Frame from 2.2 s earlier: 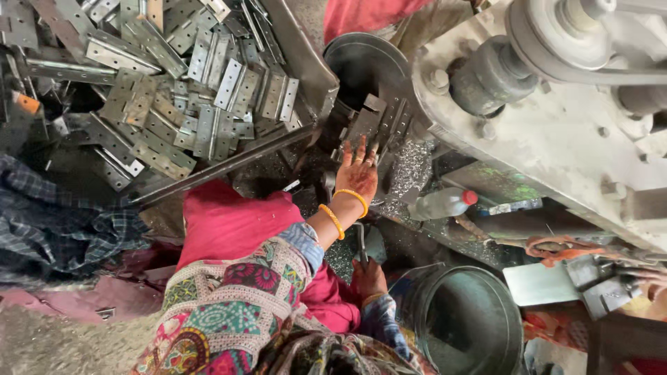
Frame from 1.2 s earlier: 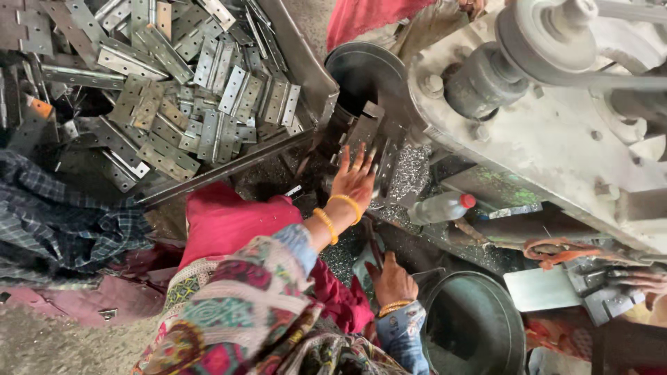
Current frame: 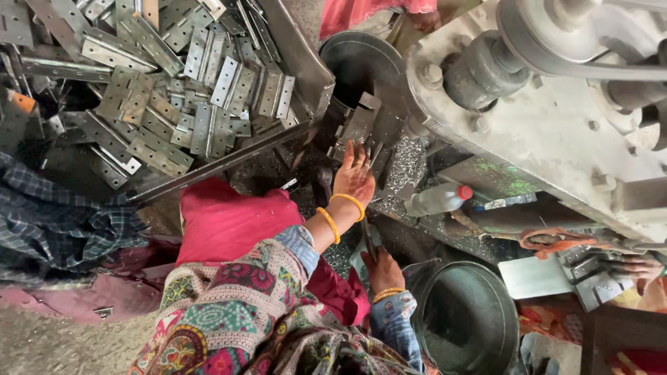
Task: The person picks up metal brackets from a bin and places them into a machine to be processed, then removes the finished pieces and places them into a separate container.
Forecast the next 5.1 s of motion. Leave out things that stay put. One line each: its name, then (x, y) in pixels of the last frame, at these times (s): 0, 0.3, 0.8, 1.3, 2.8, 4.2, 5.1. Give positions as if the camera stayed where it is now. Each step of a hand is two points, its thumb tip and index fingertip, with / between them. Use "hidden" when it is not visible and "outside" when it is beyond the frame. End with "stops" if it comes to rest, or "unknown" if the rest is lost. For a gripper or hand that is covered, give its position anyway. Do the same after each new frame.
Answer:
steel hinge with holes: (373, 158) (374, 158) (376, 150) (382, 142) (394, 118) stops
steel hinge with holes: (275, 95) (275, 95) (275, 95) (275, 95) (275, 95) (376, 158) (377, 141)
left hand: (363, 178)/(362, 167) (365, 175)/(364, 160) (369, 174)/(369, 160) (372, 166)/(373, 153) (368, 147)/(368, 129) (368, 180)/(370, 160) (355, 143)/(357, 127)
right hand: (360, 254)/(371, 256) (362, 252)/(373, 254) (359, 260)/(370, 262) (361, 254)/(373, 256) (362, 255)/(373, 257) (367, 252)/(382, 243) (361, 251)/(369, 254)

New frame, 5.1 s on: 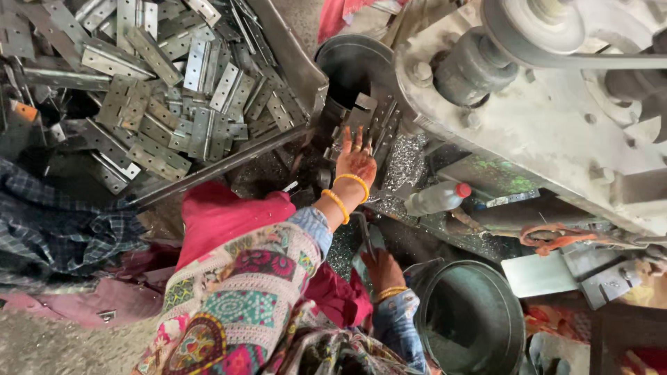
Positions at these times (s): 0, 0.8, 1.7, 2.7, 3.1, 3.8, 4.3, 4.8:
bent metal lever handle: (365, 231) (366, 237) (368, 228) (358, 239) (360, 238) (365, 240) (376, 238) (381, 247)
steel hinge with holes: (373, 146) (385, 134) (366, 170) (370, 163) (374, 148) (377, 136) (384, 139) (384, 139)
steel hinge with holes: (282, 108) (282, 108) (282, 108) (282, 108) (282, 108) (282, 108) (282, 108) (293, 123)
left hand: (353, 148)/(355, 133) (362, 155)/(367, 136) (361, 182)/(363, 165) (362, 177)/(361, 158) (365, 173)/(365, 160) (371, 160)/(374, 141) (318, 140)/(323, 130) (285, 137)/(287, 126)
right hand: (364, 256)/(372, 258) (361, 259)/(371, 262) (370, 242)/(379, 247) (355, 257)/(365, 259) (357, 258)/(364, 262) (359, 263)/(369, 265) (376, 267)/(395, 264) (378, 254)/(395, 241)

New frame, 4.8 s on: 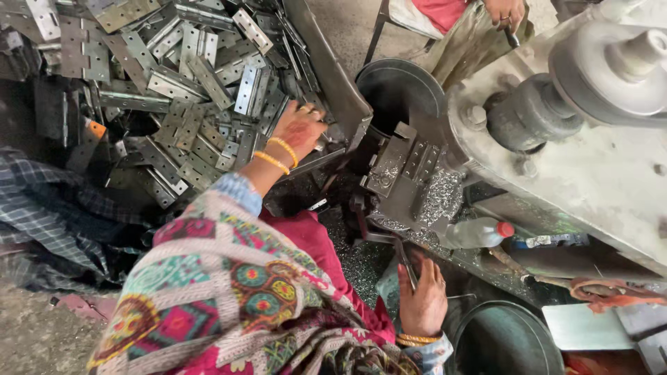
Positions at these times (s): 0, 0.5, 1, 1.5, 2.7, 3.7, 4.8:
bent metal lever handle: (403, 257) (397, 253) (392, 249) (385, 250) (385, 248) (378, 254) (393, 248)
steel hinge with holes: (325, 127) (384, 219) (402, 178) (408, 171) (416, 144) (415, 148) (399, 178)
left hand: (314, 141)/(317, 129) (374, 220)/(376, 203) (392, 189)/(393, 171) (393, 186)/(394, 168) (396, 180)/(396, 166) (402, 172)/(403, 159) (390, 188)/(393, 169)
right hand: (400, 264)/(418, 252) (387, 226)/(400, 211) (385, 269)/(396, 267) (380, 268)/(388, 275) (378, 268)/(386, 273) (374, 273)/(386, 276) (388, 262)/(399, 266)

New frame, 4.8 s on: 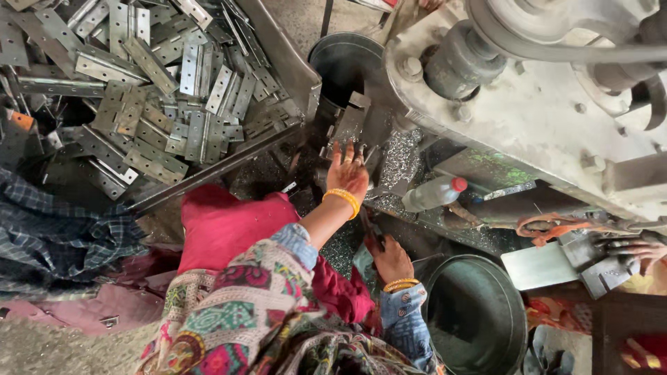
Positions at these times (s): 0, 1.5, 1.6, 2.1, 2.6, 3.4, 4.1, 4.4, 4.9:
steel hinge with holes: (367, 158) (373, 135) (373, 132) (383, 124) (383, 124) (383, 124) (383, 124) (383, 124) hidden
steel hinge with holes: hidden hidden hidden hidden (244, 79) (382, 164) (369, 161) (371, 152) (376, 150)
left hand: (361, 169)/(362, 151) (360, 160)/(365, 144) (360, 158)/(365, 141) (349, 142)/(348, 125) (244, 97)/(242, 94) (374, 169)/(375, 171) (364, 183)/(363, 166) (368, 173)/(364, 165) (367, 173)/(364, 160)
right hand: (367, 242)/(379, 246) (356, 253)/(362, 259) (359, 257)/(362, 260) (373, 259)/(385, 257) (386, 249)/(395, 246) (381, 242)/(394, 236) (372, 244)/(389, 237) (361, 252)/(373, 254) (362, 256)/(372, 262)

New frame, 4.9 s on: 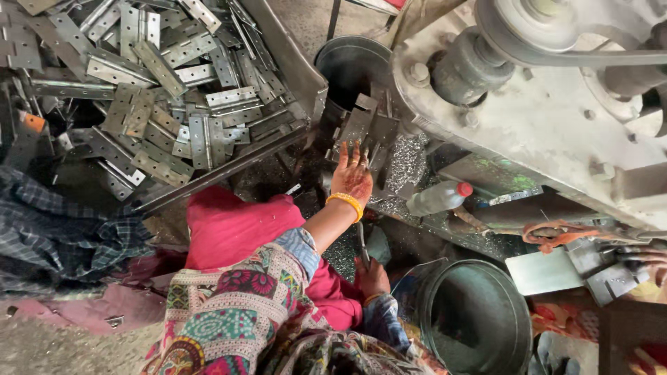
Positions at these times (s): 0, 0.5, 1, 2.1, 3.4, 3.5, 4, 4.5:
bent metal lever handle: (362, 240) (362, 234) (358, 238) (366, 232) (356, 239) (359, 234) (352, 242) (384, 232)
steel hinge with holes: (371, 154) (372, 145) (375, 135) (360, 172) (365, 145) (372, 134) (372, 129) (374, 134)
left hand: (362, 176)/(359, 164) (359, 164)/(362, 148) (362, 151)/(366, 134) (359, 191)/(358, 171) (359, 164)/(359, 155) (362, 156)/(363, 141) (363, 153)/(367, 135) (295, 185)/(300, 166)
right hand: (357, 259)/(367, 265) (360, 259)/(369, 260) (356, 260)/(367, 266) (364, 251)/(377, 251) (357, 260)/(363, 258) (357, 262)/(359, 257) (350, 262)/(358, 266) (414, 213)/(417, 210)

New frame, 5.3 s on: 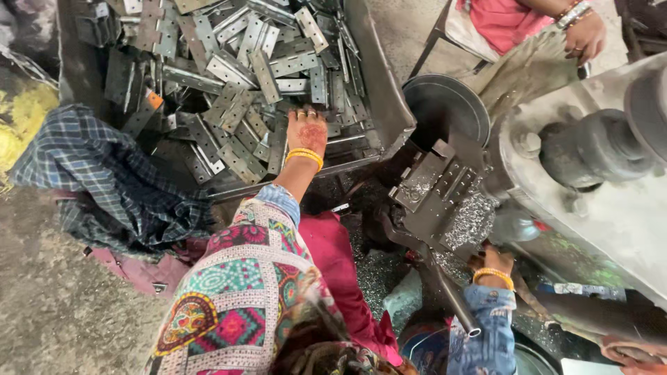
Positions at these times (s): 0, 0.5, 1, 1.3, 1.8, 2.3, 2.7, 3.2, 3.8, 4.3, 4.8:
bent metal lever handle: (446, 286) (426, 278) (414, 277) (410, 280) (422, 272) (418, 274) (421, 272) (416, 275) (407, 277) (404, 279) (421, 286)
plastic bottle with red cap: (513, 226) (530, 229) stops
steel hinge with holes: (311, 112) (402, 158) (435, 125) (428, 130) (429, 141) (447, 150) (444, 208) (452, 199) (464, 186) (461, 180) (457, 176)
left hand: (319, 125)/(317, 115) (388, 173)/(385, 158) (427, 143)/(443, 135) (417, 143)/(433, 135) (411, 157)/(426, 137) (431, 179)/(442, 167) (431, 224)/(437, 202) (438, 211)/(437, 201) (435, 193)/(442, 173) (446, 202)/(455, 184) (449, 225)/(452, 217)
right hand: (484, 237)/(488, 236) (420, 306)/(441, 292) (405, 305)/(410, 304) (403, 310)/(406, 308) (418, 302)/(434, 296) (413, 302)/(423, 290) (415, 297)/(428, 292) (405, 301)/(414, 306) (400, 294)/(404, 299) (397, 297)/(407, 303) (444, 285)/(469, 287)

